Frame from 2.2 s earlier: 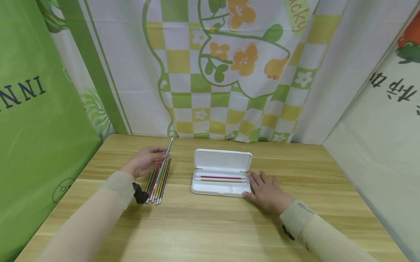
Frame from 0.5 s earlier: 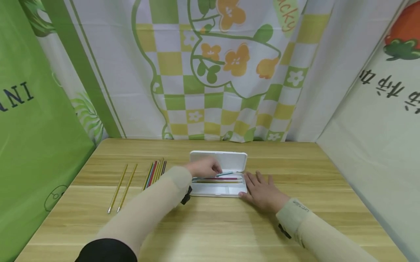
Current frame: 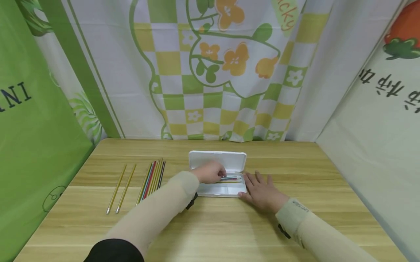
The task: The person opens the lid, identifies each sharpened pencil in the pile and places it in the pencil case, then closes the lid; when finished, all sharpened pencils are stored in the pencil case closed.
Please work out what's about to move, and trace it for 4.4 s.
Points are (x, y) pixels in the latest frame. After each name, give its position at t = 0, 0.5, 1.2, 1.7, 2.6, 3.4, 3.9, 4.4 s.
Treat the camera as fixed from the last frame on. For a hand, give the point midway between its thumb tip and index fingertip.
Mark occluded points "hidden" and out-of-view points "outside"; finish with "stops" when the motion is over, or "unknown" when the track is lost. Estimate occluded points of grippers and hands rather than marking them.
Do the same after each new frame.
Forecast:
blue pencil: (224, 178) (225, 181) (216, 180) stops
teal green pencil: (145, 182) (145, 182) (145, 182) (145, 182) (145, 182) (143, 185) (143, 182) (151, 167)
left hand: (225, 177) (225, 176) (189, 169) (160, 165) (147, 173) (152, 173) (152, 172) (157, 157)

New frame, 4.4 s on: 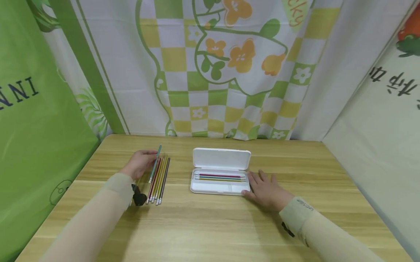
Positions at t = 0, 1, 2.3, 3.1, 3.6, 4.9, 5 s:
teal green pencil: (156, 164) (179, 156) (211, 172) (230, 175) (220, 177) stops
left hand: (161, 153) (184, 147) (219, 169) (229, 173) (228, 169) (169, 158) (166, 160)

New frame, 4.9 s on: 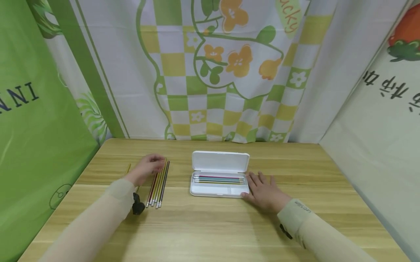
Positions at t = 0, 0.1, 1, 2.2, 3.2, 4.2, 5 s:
red pencil: (152, 187) (152, 187) (144, 188) (146, 178) stops
yellow pencil: (156, 184) (156, 184) (156, 184) (155, 184) (162, 169) (206, 168) (219, 176)
left hand: (168, 160) (166, 163) (164, 167) (163, 174) (168, 159) (211, 166) (222, 175)

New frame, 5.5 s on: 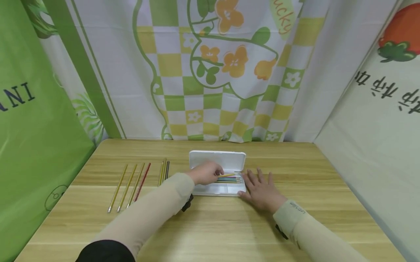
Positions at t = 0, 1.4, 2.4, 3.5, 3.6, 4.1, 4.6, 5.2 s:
yellow pencil: (161, 174) (161, 174) (161, 174) (155, 187) (155, 187) (162, 170) (166, 158) (180, 157)
left hand: (223, 175) (181, 163) (164, 171) (164, 173) (164, 174) (165, 158) (172, 149) (190, 150)

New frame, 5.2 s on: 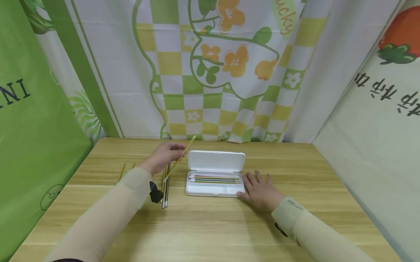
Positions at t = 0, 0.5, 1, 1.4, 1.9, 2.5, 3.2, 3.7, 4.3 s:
yellow pencil: (180, 158) (200, 166) (218, 172) (222, 176) (225, 178) (225, 178) (215, 180) (215, 180) hidden
left hand: (189, 150) (209, 163) (221, 171) (222, 175) (225, 176) (223, 177) (192, 145) (195, 152) (192, 172)
right hand: (243, 183) (243, 183) (243, 183) (243, 182) (243, 184) (243, 183) (246, 170) (246, 158) (245, 177)

